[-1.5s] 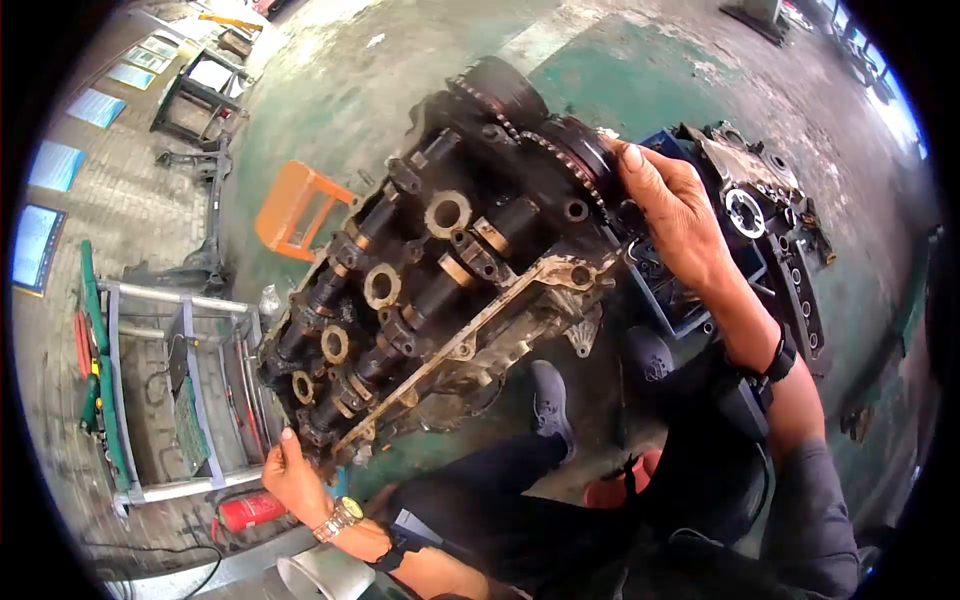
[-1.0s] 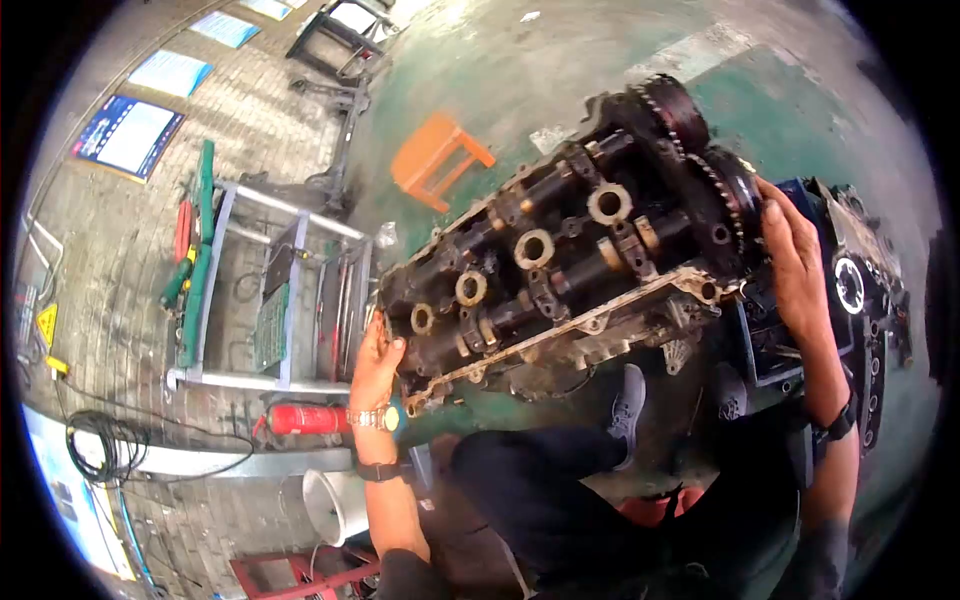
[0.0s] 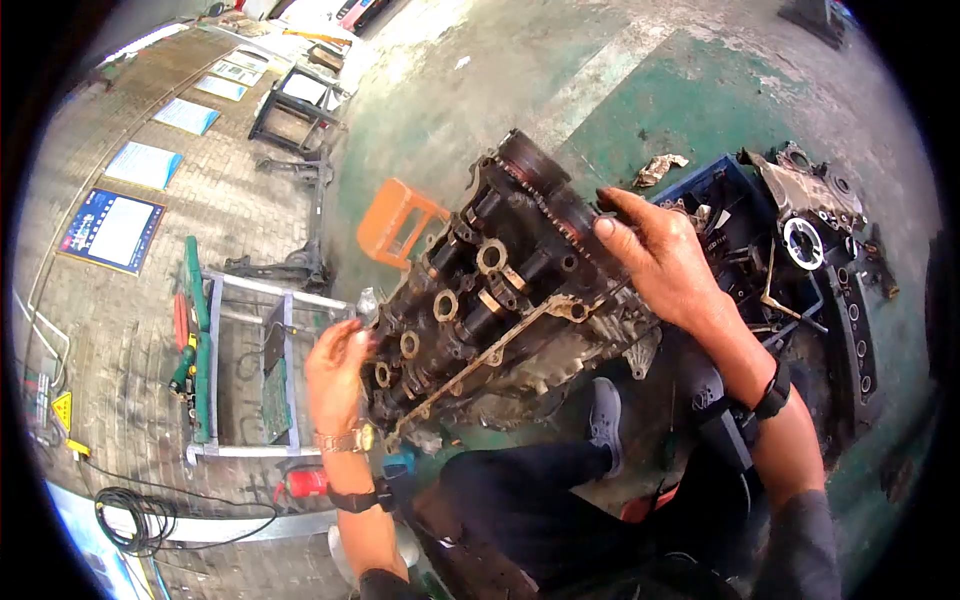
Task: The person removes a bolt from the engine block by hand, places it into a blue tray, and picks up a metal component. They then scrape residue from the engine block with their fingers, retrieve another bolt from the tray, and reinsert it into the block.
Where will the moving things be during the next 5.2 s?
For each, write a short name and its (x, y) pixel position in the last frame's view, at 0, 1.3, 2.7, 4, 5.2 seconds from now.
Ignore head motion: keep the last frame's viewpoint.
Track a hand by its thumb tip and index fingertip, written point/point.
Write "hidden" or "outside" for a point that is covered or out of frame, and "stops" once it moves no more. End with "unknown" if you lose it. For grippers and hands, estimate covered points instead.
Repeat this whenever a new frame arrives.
engine block with camshafts: (492, 300) (561, 276) (565, 271) (570, 270) (571, 265)
left hand: (363, 332)/(358, 319) (515, 200)/(500, 200) (514, 205)/(499, 208) (520, 197)/(505, 195) (516, 201)/(505, 194)
right hand: (602, 224)/(610, 195) (636, 242)/(651, 230) (638, 242)/(644, 210) (651, 237)/(666, 224) (648, 237)/(663, 223)

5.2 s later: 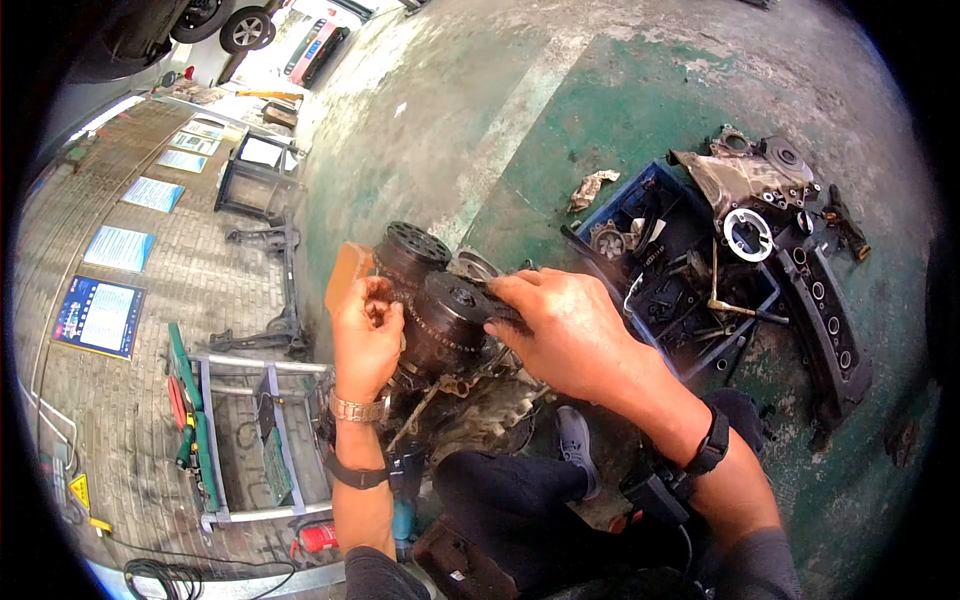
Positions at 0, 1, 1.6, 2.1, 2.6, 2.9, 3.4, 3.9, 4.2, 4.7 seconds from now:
left hand: (399, 295)/(390, 290) (399, 293)/(382, 296) (397, 292)/(382, 299) (392, 288)/(381, 295) (387, 279)/(378, 283) (402, 288)/(384, 299) (396, 286)/(382, 301) stops

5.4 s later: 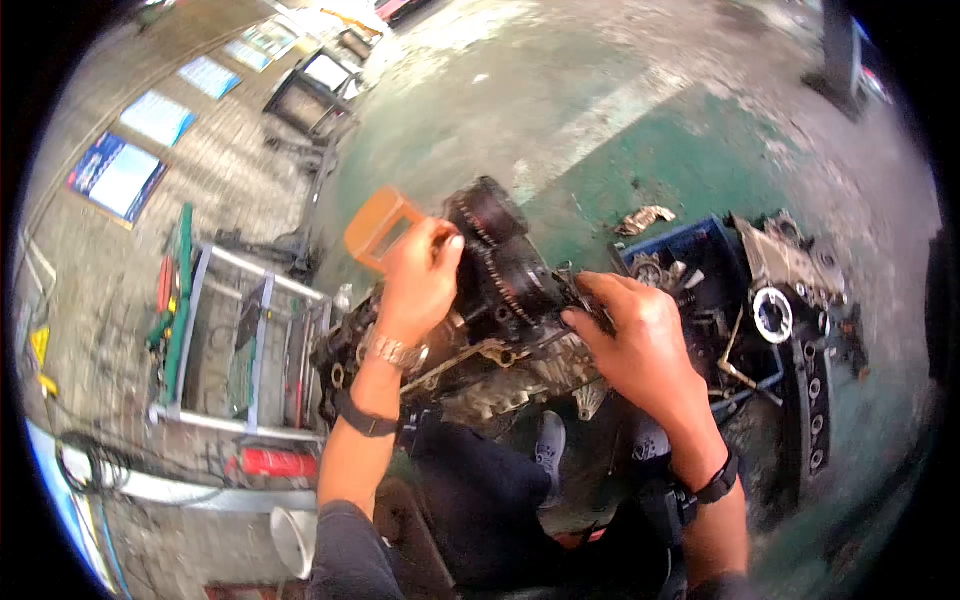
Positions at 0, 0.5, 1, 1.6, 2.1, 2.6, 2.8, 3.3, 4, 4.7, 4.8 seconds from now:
engine block with camshafts: (473, 322) (456, 341) (473, 329) stops
left hand: (459, 238)/(454, 231) (469, 242)/(456, 243) (473, 242)/(455, 240) (471, 241)/(463, 231) (568, 423)/(565, 412) (625, 409)/(625, 390) (608, 413)/(609, 389) (579, 400)/(575, 375) (572, 415)/(574, 378) (563, 440)/(573, 403) (566, 438)/(576, 400)
right hand: (575, 316)/(590, 291) (572, 311)/(578, 276) (566, 314)/(578, 281) (571, 313)/(581, 281) (584, 304)/(591, 270) (673, 271)/(681, 259) (685, 274)/(696, 260) (678, 289)/(689, 280) (676, 342)/(683, 339) (672, 354)/(678, 354) (668, 354)/(674, 353)

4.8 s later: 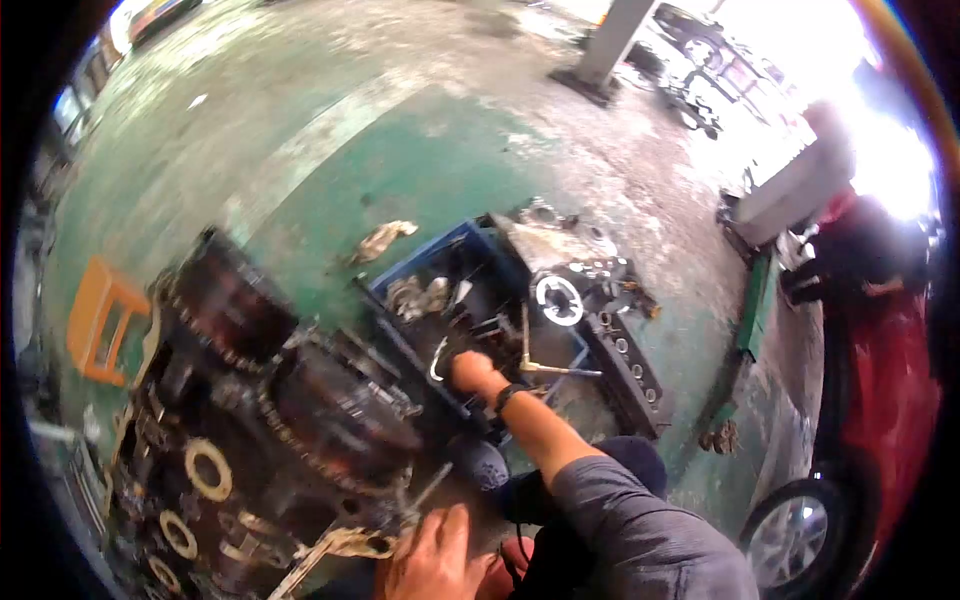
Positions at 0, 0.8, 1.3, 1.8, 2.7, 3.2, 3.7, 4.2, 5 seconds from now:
dark metal bolt: hidden hidden hidden (324, 573) (341, 531) (341, 527) (337, 530) (344, 515) (327, 529)
left hand: (483, 556)/(460, 513) (497, 550)/(466, 502) (510, 564)/(476, 519) (495, 564)/(451, 512) stops
right hand: (457, 375)/(462, 371) (458, 358)/(460, 352) (482, 239)/(485, 217) (361, 583)/(324, 551) (352, 533)/(332, 503) (355, 529)/(323, 508) (351, 523)/(322, 507) (360, 518)/(346, 502) (348, 541)/(338, 518)

